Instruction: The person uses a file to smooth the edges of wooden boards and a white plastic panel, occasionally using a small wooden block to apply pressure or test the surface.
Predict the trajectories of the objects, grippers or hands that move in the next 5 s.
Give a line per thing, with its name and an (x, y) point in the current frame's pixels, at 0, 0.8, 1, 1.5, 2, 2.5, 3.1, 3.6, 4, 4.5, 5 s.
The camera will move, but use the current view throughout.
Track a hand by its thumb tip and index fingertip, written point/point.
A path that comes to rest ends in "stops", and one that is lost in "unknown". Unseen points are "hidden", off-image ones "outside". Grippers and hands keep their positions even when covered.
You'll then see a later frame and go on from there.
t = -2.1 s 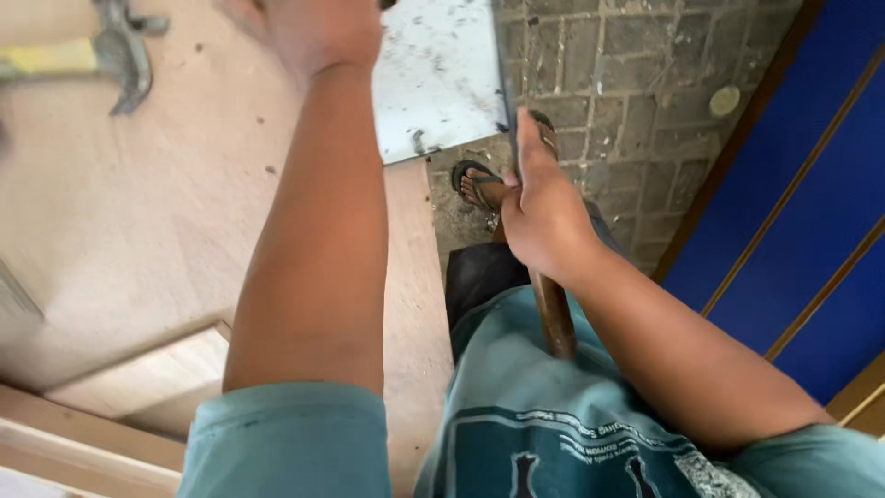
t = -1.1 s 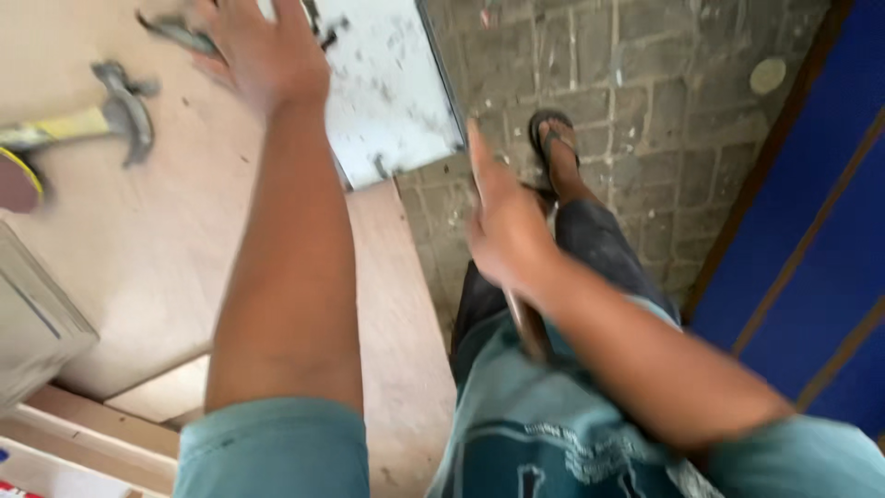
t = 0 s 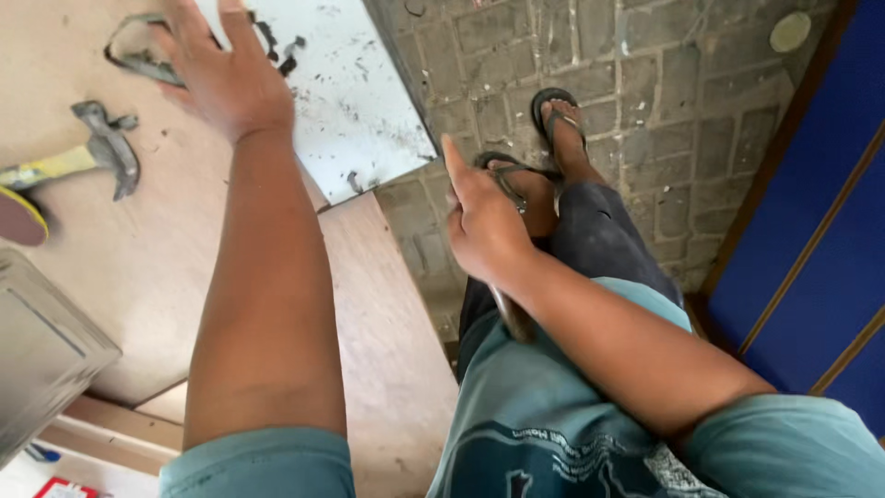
long metal file with wooden handle: (442, 155) (488, 136) (452, 150) (501, 109) outside outside outside outside outside outside outside
white panel with gray edging: (321, 48) (328, 42) (320, 27) outside outside outside outside outside outside outside outside
right hand: (452, 215)/(452, 148) (549, 183)/(525, 127) (513, 188)/(486, 141) (519, 177)/(532, 109) outside outside outside outside outside outside outside

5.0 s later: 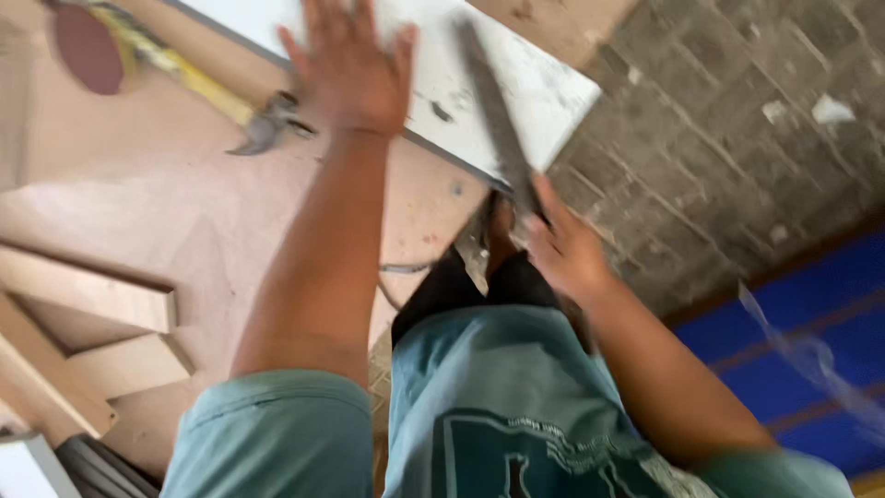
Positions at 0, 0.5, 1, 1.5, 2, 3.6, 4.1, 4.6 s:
long metal file with wooden handle: (520, 180) (572, 228) (598, 231) (567, 205) (554, 221) (704, 347) (619, 247) (602, 108)
white panel with gray edging: (380, 41) (385, 48) (391, 42) (380, 49) (378, 50) (342, 25) (266, 49) outside
left hand: (415, 31)/outside (410, 32)/outside (409, 26)/outside (400, 22)/outside (409, 33)/outside (509, 188)/(520, 181) (497, 231)/(496, 263) (544, 140)/(519, 171)
right hand: (541, 231)/(552, 181) (600, 271)/(592, 233) (635, 267)/(589, 214) (600, 242)/(580, 186) (576, 246)/(565, 210) (686, 366)/(688, 372) (576, 272)/(607, 259) (568, 148)/(618, 135)

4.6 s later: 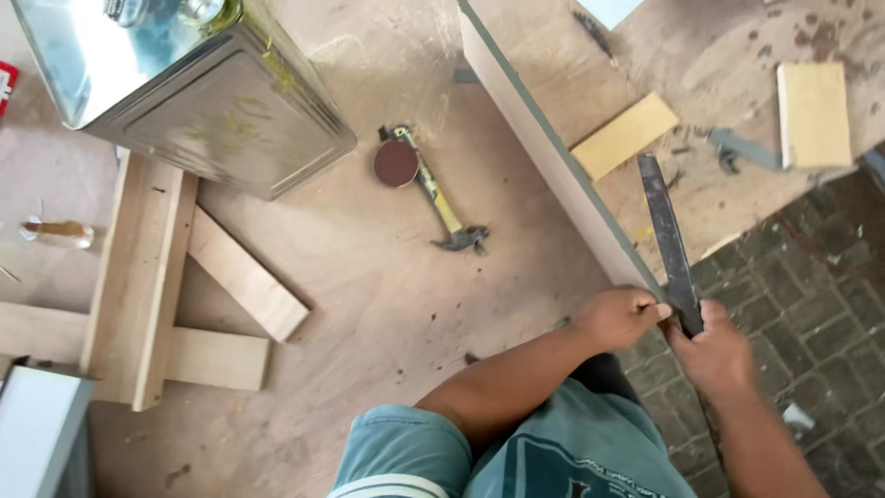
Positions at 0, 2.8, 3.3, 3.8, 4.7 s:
long metal file with wooden handle: (684, 304) hidden hidden (630, 308) outside
white panel with gray edging: hidden outside outside outside (594, 311)
left hand: (663, 301)/(638, 315) outside outside outside (549, 312)/(533, 314)

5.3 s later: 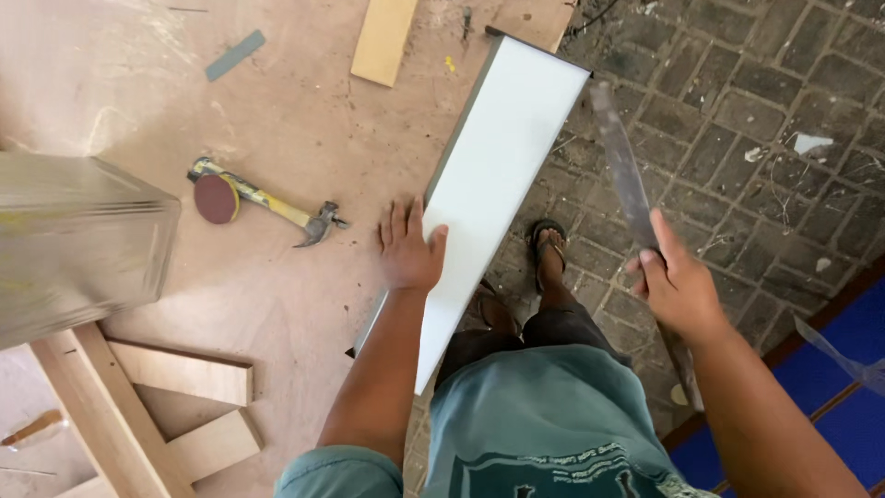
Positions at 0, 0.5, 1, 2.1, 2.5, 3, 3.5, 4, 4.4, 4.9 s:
long metal file with wooden handle: (644, 235) (633, 164) (611, 157) (542, 278) (526, 326) (503, 352) (522, 327) (474, 351) (479, 304) (496, 298)
white panel with gray edging: (481, 194) (477, 181) (481, 186) (469, 214) (466, 223) (454, 247) (439, 243) (452, 267) (447, 237) (458, 228)
left hand: (440, 227)/(412, 199) (443, 226)/(420, 197) (445, 228)/(418, 199) (455, 246)/(406, 201) (451, 253)/(401, 208) (440, 258)/(391, 215) (407, 291)/(384, 253) (418, 301)/(392, 257) (362, 353)/(350, 334) (364, 371)/(373, 374)
right hand: (647, 256)/(655, 211) (643, 184)/(642, 145) (630, 178)/(618, 149) (541, 285)/(546, 249) (527, 328)/(535, 291) (507, 363)/(512, 325) (524, 354)/(530, 318) (476, 367)/(484, 333) (453, 333)/(483, 314) (471, 316)/(489, 315)

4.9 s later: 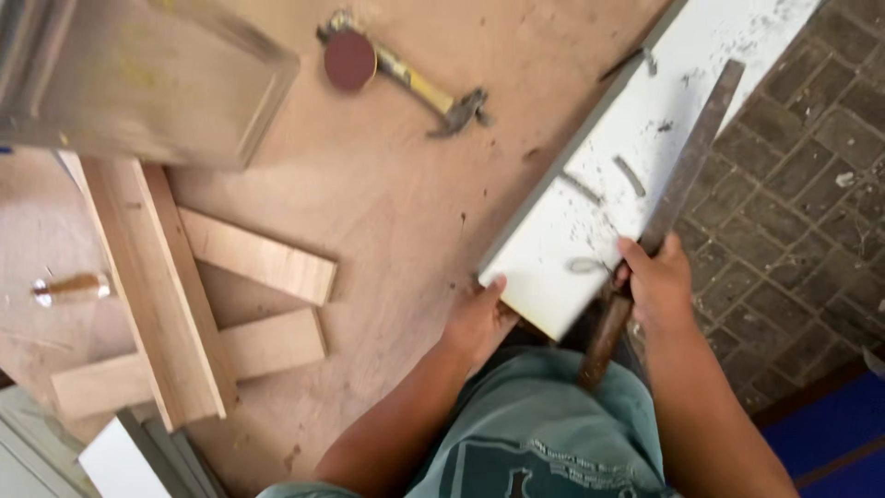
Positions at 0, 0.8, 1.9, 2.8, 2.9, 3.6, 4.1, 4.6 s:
long metal file with wooden handle: (661, 224) (736, 224) (666, 256) (601, 313) (585, 280) (559, 295) (567, 311) (571, 315)
white panel with gray edging: (664, 125) (712, 108) (639, 137) (614, 183) (606, 187) (584, 206) (592, 208) (597, 200)
left hand: (507, 270)/(505, 280) (587, 67)/(560, 10) (571, 214)/(548, 162) (538, 223)/(523, 188) (535, 218)/(525, 185) (524, 205)/(518, 178) (526, 211)/(518, 183) (527, 212)/(519, 183)
right hand: (624, 240)/(643, 244) (702, 254)/(733, 244) (662, 272)/(687, 237) (606, 327)/(613, 289) (589, 310)/(598, 273) (565, 324)/(573, 289) (570, 331)/(584, 295) (575, 338)/(586, 300)

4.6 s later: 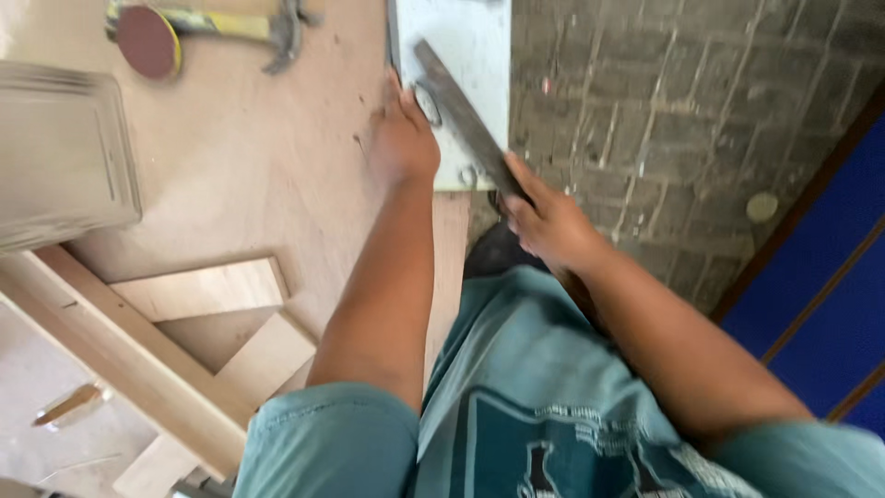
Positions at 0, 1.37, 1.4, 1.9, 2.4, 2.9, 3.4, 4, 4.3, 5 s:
long metal file with wooden handle: (503, 180) (537, 148) (532, 150) (505, 141) (601, 247) (610, 226) (596, 214) (614, 237) (591, 221) (604, 229)
white panel with gray edging: (454, 30) (453, 42) (453, 42) (453, 42) (461, 52) (469, 63) (469, 75) (472, 49) (477, 59) (472, 57)
left hand: (404, 95)/(386, 72) (440, 167)/(422, 179) (458, 188)/(441, 209) (484, 227)/(472, 245) (464, 40)/outside (493, 59)/(417, 7) (490, 62)/(424, 20) (492, 56)/(424, 3) stops
right hand: (515, 201)/(514, 156) (524, 179)/(542, 157) (514, 177)/(537, 154) (491, 172)/(503, 158) (591, 262)/(570, 224) (591, 241)/(566, 208) (566, 223)/(544, 194) (577, 236)/(550, 208) (543, 227)/(525, 197) (566, 234)/(543, 210)

